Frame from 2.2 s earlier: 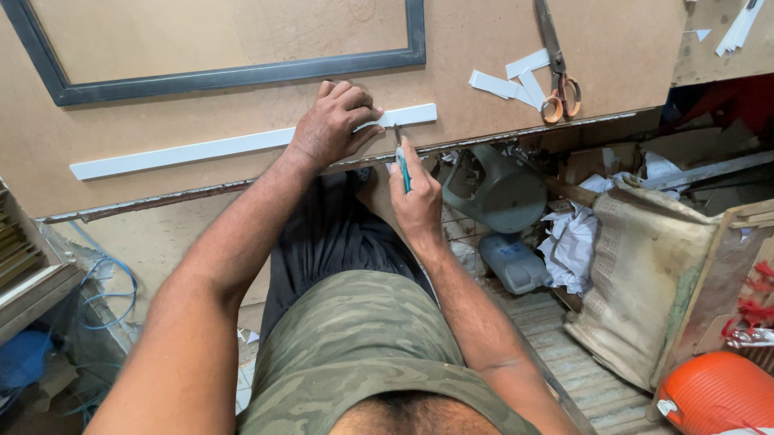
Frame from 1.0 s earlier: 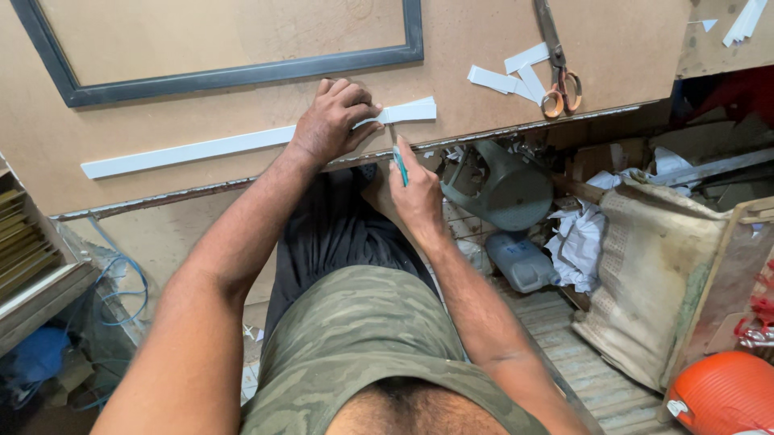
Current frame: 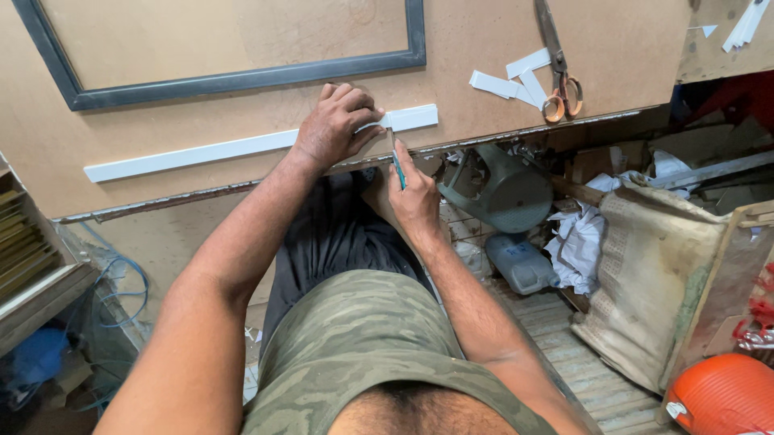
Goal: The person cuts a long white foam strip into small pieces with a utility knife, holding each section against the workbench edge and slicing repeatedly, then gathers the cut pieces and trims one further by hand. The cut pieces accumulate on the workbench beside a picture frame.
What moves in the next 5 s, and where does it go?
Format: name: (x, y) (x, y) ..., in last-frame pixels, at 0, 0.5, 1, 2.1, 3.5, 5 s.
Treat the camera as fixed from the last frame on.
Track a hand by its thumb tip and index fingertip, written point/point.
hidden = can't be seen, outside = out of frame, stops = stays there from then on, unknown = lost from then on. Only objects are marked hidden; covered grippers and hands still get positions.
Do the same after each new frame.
teal utility knife: (398, 169) (400, 144) (398, 162) (398, 165) (404, 151) (398, 150)
right hand: (392, 166)/(399, 135) (392, 148)/(398, 114) (391, 163)/(397, 131) (391, 163)/(397, 131) (397, 155)/(407, 123) (392, 152)/(396, 119)

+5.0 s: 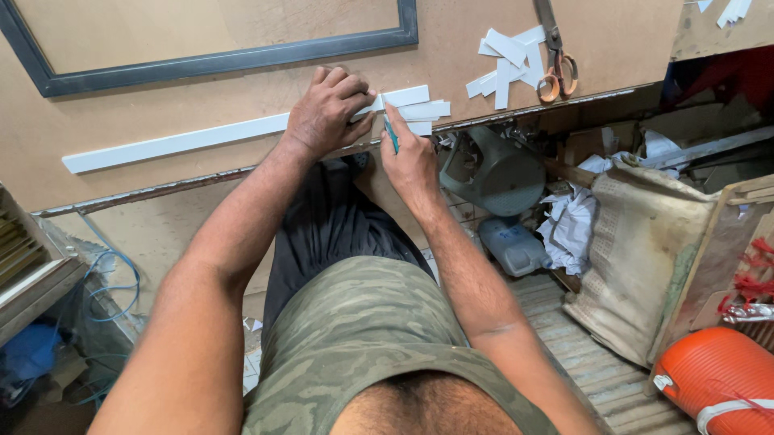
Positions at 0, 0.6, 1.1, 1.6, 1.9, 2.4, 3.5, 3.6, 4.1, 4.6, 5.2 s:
teal utility knife: (391, 133) (400, 137) (390, 130) (396, 148) (424, 138) (452, 61) (441, 50) stops
stack of long white foam strips: (247, 129) (248, 129) (249, 128) (250, 129) (227, 133) (224, 130) (323, 95) (361, 59) outside outside outside
small cut white foam pieces: (423, 116) (423, 116) (423, 116) (423, 116) (445, 111) hidden hidden hidden hidden hidden hidden
left hand: (372, 117)/(370, 98) (372, 115)/(371, 99) (372, 115)/(370, 98) (372, 116)/(371, 97) (371, 117)/(372, 98) (369, 118)/(371, 78) (266, 104)/(264, 78) (293, 68)/(300, 29) outside outside outside
right hand: (385, 134)/(388, 100) (397, 139)/(405, 110) (384, 131)/(390, 98) (392, 151)/(398, 121) (419, 140)/(433, 114) (427, 81)/(460, 56) (460, 103)/(461, 83) (507, 82)/(507, 55) outside outside outside

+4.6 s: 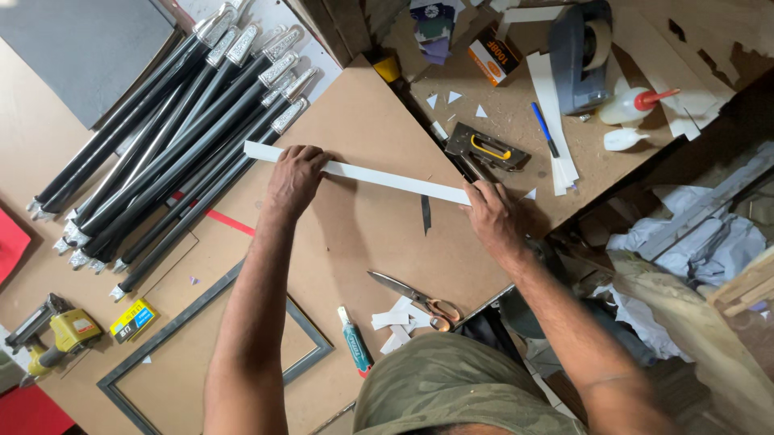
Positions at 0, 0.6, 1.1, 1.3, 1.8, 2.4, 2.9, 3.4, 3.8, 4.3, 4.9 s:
teal utility knife: (354, 344) (354, 344) (354, 344) (354, 344) (354, 344) (354, 344) (354, 344) (354, 344) (354, 344) (349, 347) (376, 327)
stack of long white foam strips: (360, 174) (357, 175) (351, 185) (350, 184) (354, 185) (346, 183) (344, 226) (331, 258) (348, 263) stops
stack of long white foam strips: (360, 174) (356, 175) (349, 186) (348, 185) (353, 184) (345, 183) (343, 227) (331, 259) (348, 263) stops
pile of small white foam offcuts: (402, 320) (402, 320) (402, 320) (402, 320) (402, 320) (402, 320) (402, 320) (402, 320) (421, 355) hidden hidden
yellow tape roll: (386, 68) (386, 68) (386, 68) (386, 68) (382, 80) (489, 109) stops
dark grey picture frame: (212, 369) (212, 369) (212, 369) (212, 369) (212, 369) (212, 369) (212, 369) (212, 369) (212, 369) (211, 355) (195, 391)
left hand: (324, 172)/(333, 157) (321, 180)/(326, 156) (319, 189)/(323, 162) (317, 187)/(321, 162) (314, 186)/(320, 163) (318, 185)/(322, 164) (325, 230)/(330, 217) (307, 272)/(313, 253) (275, 397)/(260, 387) outside unknown
right hand: (462, 208)/(465, 184) (461, 209)/(463, 198) (453, 223)/(455, 204) (449, 219)/(451, 200) (372, 87)/(372, 62) (437, 181)/(444, 153) (435, 267)/(429, 255) (403, 326)/(394, 302) (390, 392)/(380, 379) (342, 381)/(344, 352) (302, 388)/(302, 351)

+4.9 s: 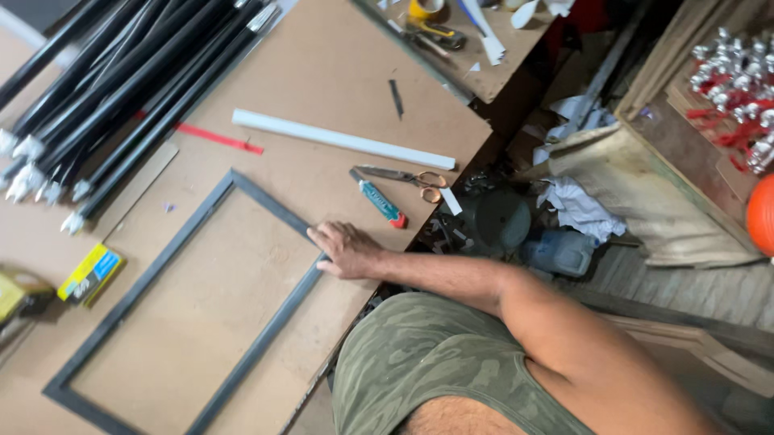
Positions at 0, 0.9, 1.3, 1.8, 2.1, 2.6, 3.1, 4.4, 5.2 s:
dark grey picture frame: (193, 317) (144, 367) stops
bunch of short white foam strips: (481, 29) (468, 6) (475, 5) (443, 64) (453, 106) (448, 127) (426, 98) (393, 131) (393, 122)
right hand: (321, 269)/(313, 230) (492, 36)/(503, 29) (507, 25)/(506, 15) (489, 97)/(481, 93) (465, 120)/(463, 114) (470, 123)/(461, 110) outside outside outside

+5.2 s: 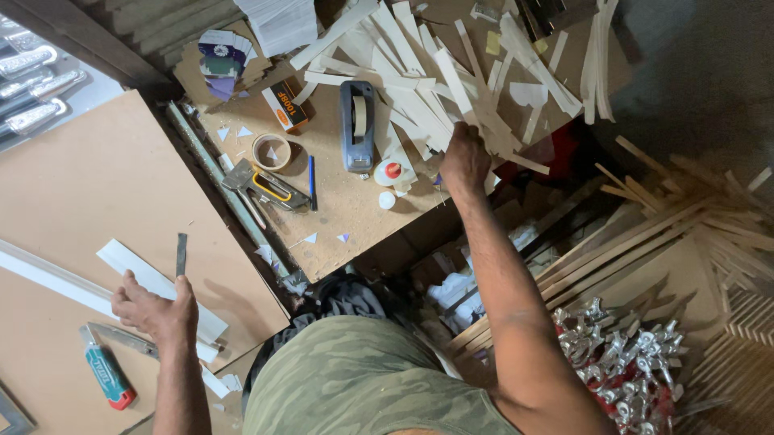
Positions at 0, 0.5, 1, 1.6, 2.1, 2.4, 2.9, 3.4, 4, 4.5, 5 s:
large bundle of long white foam strips: (441, 103) (439, 100) (499, 98) (301, 128) outside outside outside outside outside outside outside
left hand: (181, 279)/(123, 274) (194, 278)/(151, 270) (314, 230)/(305, 208) (288, 120)/(318, 100) outside outside outside outside outside outside outside
right hand: (447, 150)/(458, 129) (462, 139)/(489, 121) (540, 181)/(580, 160) (373, 267)/(402, 248) (107, 329)/(95, 292) outside outside outside outside outside outside

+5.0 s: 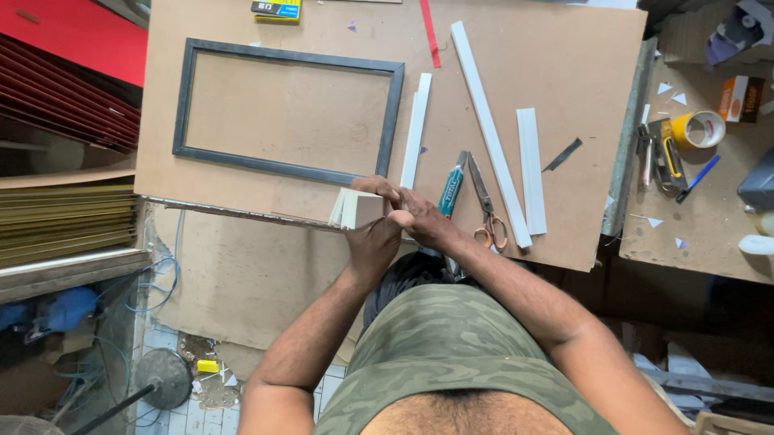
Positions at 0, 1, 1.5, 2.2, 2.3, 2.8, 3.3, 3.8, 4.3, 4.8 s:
bunch of short white foam strips: (531, 170) (531, 170) (531, 170) (531, 168) (530, 171) (527, 177) (542, 177) (557, 172) (573, 178) (588, 180)
large bundle of long white foam strips: (360, 210) (499, 131) (505, 118) (499, 128) (498, 129) (496, 131) (495, 132) (493, 133) (499, 130) (499, 130)
left hand: (411, 220)/(388, 199) (493, 73)/(492, 62) (497, 97)/(476, 60) (517, 186)/(522, 171) (513, 186)/(518, 171) (505, 189)/(510, 172) (502, 190)/(511, 170) (502, 175)/(506, 152) (424, 153)/(411, 142) (415, 158)/(410, 154)
right hand: (383, 211)/(379, 192) (513, 231)/(521, 225) (529, 223)/(537, 215) (546, 206)/(555, 199) (537, 207)/(554, 197) (542, 195)/(546, 173) (545, 164)/(532, 149) (541, 178)/(572, 144) (562, 178)/(577, 166) (575, 187)/(622, 174)

